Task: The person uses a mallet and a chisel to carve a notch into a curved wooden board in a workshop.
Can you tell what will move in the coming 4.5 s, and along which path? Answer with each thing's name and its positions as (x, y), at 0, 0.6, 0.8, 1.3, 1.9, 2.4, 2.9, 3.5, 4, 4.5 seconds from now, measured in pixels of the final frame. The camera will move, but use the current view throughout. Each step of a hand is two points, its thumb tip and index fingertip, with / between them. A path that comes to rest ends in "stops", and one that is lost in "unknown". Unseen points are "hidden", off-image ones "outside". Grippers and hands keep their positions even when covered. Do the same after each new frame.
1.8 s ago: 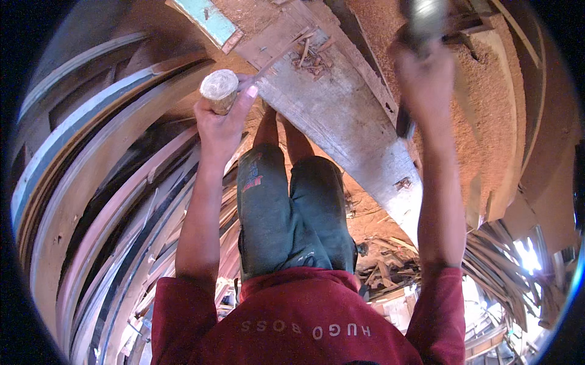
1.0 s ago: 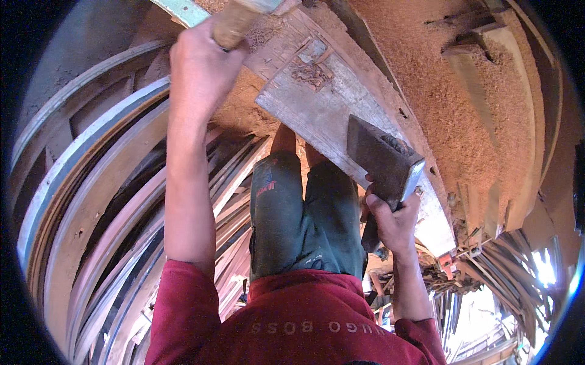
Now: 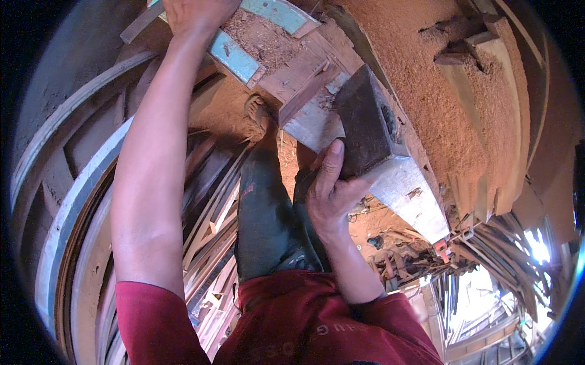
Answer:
axe-shaped metal mallet with dark handle: (366, 132) (383, 155) (372, 132) (377, 148) (362, 133) (364, 145) (400, 156) (405, 153) (414, 127) (330, 158)
right hand: (343, 145)/(340, 147) (344, 148)/(358, 142) (356, 146)/(347, 148) (365, 160)/(346, 159) (347, 142)/(337, 146) (356, 158)/(345, 161) (381, 161)/(356, 166) (391, 160)/(363, 165) (403, 146)/(388, 147) (351, 196)/(333, 161)

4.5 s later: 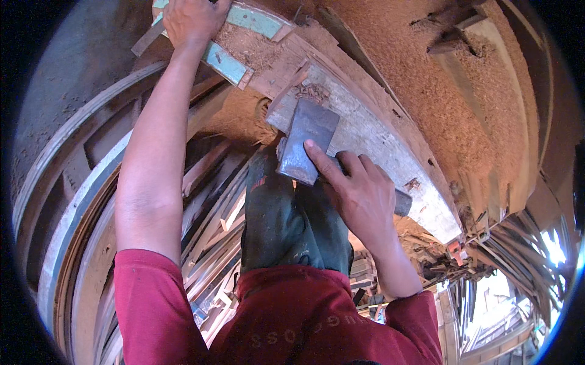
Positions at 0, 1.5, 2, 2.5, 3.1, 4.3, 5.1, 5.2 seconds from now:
wooden-handled chisel: (157, 29) (151, 40) (160, 60) (172, 67) (154, 87) (214, 162) (162, 145) (223, 129)
axe-shaped metal mallet with dark handle: (313, 146) (383, 175) (376, 172) (374, 168) (372, 168) (427, 139) hidden (84, 228)
left hand: outside (85, 16)/(101, 10) (81, 50)/(100, 51) (86, 57)/(108, 58) (60, 79)/(89, 71) (201, 182)/(220, 130) (182, 118)/(207, 94) (197, 131)/(223, 107)
right hand: (337, 183)/(313, 147) (364, 197)/(379, 195) (354, 189)/(369, 186) (352, 188)/(367, 181) (353, 188)/(366, 184) (398, 166)/(428, 129) (225, 175)/(169, 118) (212, 176)/(159, 121)

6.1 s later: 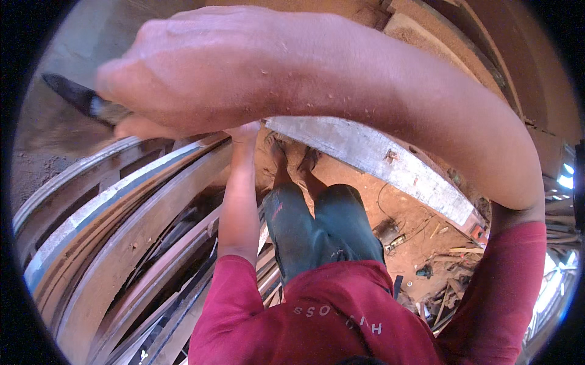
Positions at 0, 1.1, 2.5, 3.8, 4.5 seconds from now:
wooden-handled chisel: hidden (239, 103) (342, 124) (330, 135) (348, 123)
axe-shaped metal mallet with dark handle: (78, 117) (366, 108) (462, 165) (433, 169) (420, 184)
left hand: (226, 106)/(234, 94) (191, 101)/(211, 105) (366, 134)/(360, 118) (363, 139)/(361, 139) (354, 120)/(356, 106)
right hand: (222, 93)/(220, 77) (349, 119)/(351, 129) (443, 174)/(428, 174) (408, 177)/(407, 185) (402, 191)/(401, 196)

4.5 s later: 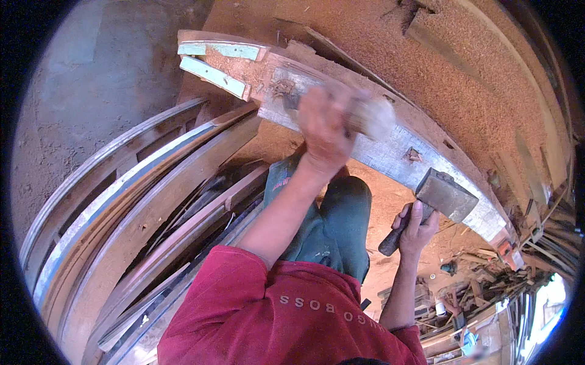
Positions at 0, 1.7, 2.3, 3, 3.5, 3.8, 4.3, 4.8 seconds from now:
wooden-handled chisel: (346, 116) (239, 129) (245, 118) (230, 97) (283, 158) (407, 215) (480, 244) (507, 259)
axe-shaped metal mallet with dark handle: (443, 196) (278, 126) (283, 128) (282, 116) (396, 244) (352, 275) (356, 259) (370, 275)
left hand: (357, 111)/(354, 95) (259, 133)/(258, 121) (263, 123)/(261, 119) (253, 101)/(251, 100) (284, 166)/(280, 149) (402, 226)/(413, 205) (476, 247)/(481, 241) (502, 262)/(505, 261)
right hand: (419, 201)/(418, 205) (279, 166)/(296, 146) (280, 164)/(298, 148) (283, 144)/(302, 134) (381, 253)/(389, 249) (351, 273)/(353, 271) (363, 251)/(360, 249) (392, 258)/(391, 256)

